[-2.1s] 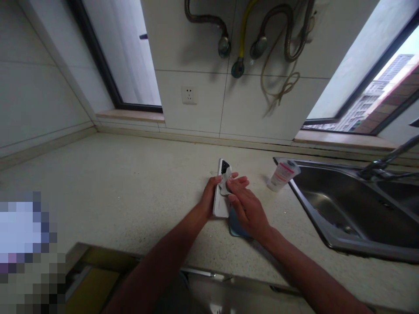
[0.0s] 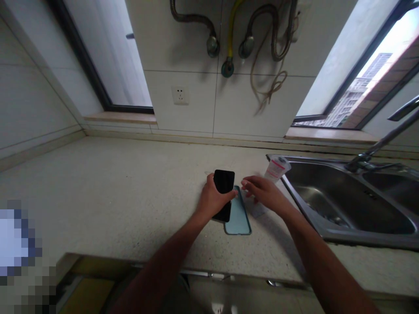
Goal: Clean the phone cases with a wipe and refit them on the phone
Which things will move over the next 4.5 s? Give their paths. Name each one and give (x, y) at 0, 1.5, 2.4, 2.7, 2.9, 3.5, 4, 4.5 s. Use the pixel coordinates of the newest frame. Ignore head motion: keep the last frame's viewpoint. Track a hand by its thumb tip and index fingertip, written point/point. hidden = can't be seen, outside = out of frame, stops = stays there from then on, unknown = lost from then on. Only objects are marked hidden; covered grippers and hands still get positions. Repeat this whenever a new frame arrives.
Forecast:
white smartphone with black screen: (223, 195) (215, 198) (217, 193) (215, 197) (214, 196) (213, 189) stops
light blue phone case: (237, 212) (214, 202) (212, 195) (210, 200) (210, 199) (211, 192) (212, 191) (214, 190)
left hand: (237, 191)/(219, 175) (219, 187)/(211, 176) (213, 168)/(215, 177) (210, 168)/(210, 170) (209, 170)/(208, 169) (199, 161)/(206, 168) (208, 166)/(208, 172) (211, 168)/(212, 172)
right hand: (244, 181)/(241, 183) (227, 191)/(226, 191) (221, 195)/(219, 188) (219, 200)/(217, 191) (218, 199)/(216, 191) (217, 207)/(217, 191) (218, 203)/(216, 192) (221, 195)/(218, 191)

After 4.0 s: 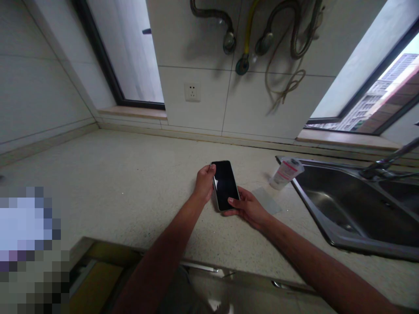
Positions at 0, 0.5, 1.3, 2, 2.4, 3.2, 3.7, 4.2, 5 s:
white smartphone with black screen: (225, 186) (226, 185) (227, 176) (216, 181) (207, 185) (211, 194) stops
light blue phone case: (225, 188) (226, 187) (227, 178) (216, 183) (207, 187) (210, 196) stops
left hand: (219, 163)/(217, 170) (221, 165)/(221, 169) (228, 175)/(220, 170) (218, 167)/(216, 171) (219, 178)/(201, 167) (220, 188)/(205, 179) (221, 185)/(204, 181) (187, 184)/(180, 191) (192, 188)/(185, 197)
right hand: (227, 200)/(225, 190) (230, 192)/(226, 189) (226, 200)/(225, 191) (224, 204)/(223, 200) (247, 183)/(245, 182) (238, 186)/(237, 189) (245, 182)/(242, 183) (226, 199)/(223, 205) (225, 202)/(223, 208)

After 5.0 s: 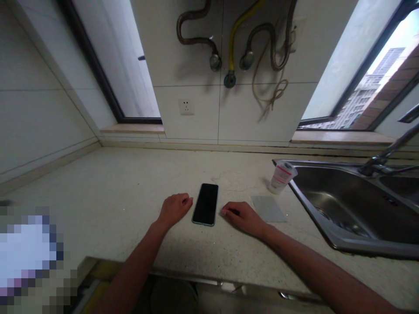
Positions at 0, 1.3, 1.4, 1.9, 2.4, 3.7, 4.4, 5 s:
left hand: (191, 199)/(185, 208) (192, 199)/(185, 207) (192, 199)/(185, 208) (194, 194)/(189, 205) (221, 200)/(202, 180) (212, 200)/(200, 181) (208, 197)/(195, 182) (210, 196)/(196, 180)
right hand: (223, 211)/(223, 218) (223, 210)/(223, 217) (223, 210)/(223, 216) (223, 211)/(222, 217) (222, 211)/(223, 218) (221, 214)/(221, 219) (240, 192)/(238, 196) (257, 195)/(257, 192)

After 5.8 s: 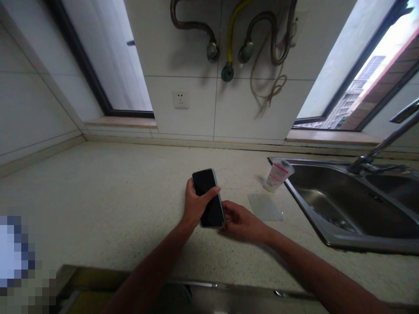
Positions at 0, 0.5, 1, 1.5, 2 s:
left hand: (218, 188)/(203, 180) (207, 181)/(208, 184) (206, 181)/(207, 185) (206, 181)/(206, 186) (211, 182)/(205, 182)
right hand: (222, 231)/(216, 216) (220, 220)/(218, 210) (218, 225)/(216, 211) (219, 226)/(219, 214) (222, 219)/(214, 208)

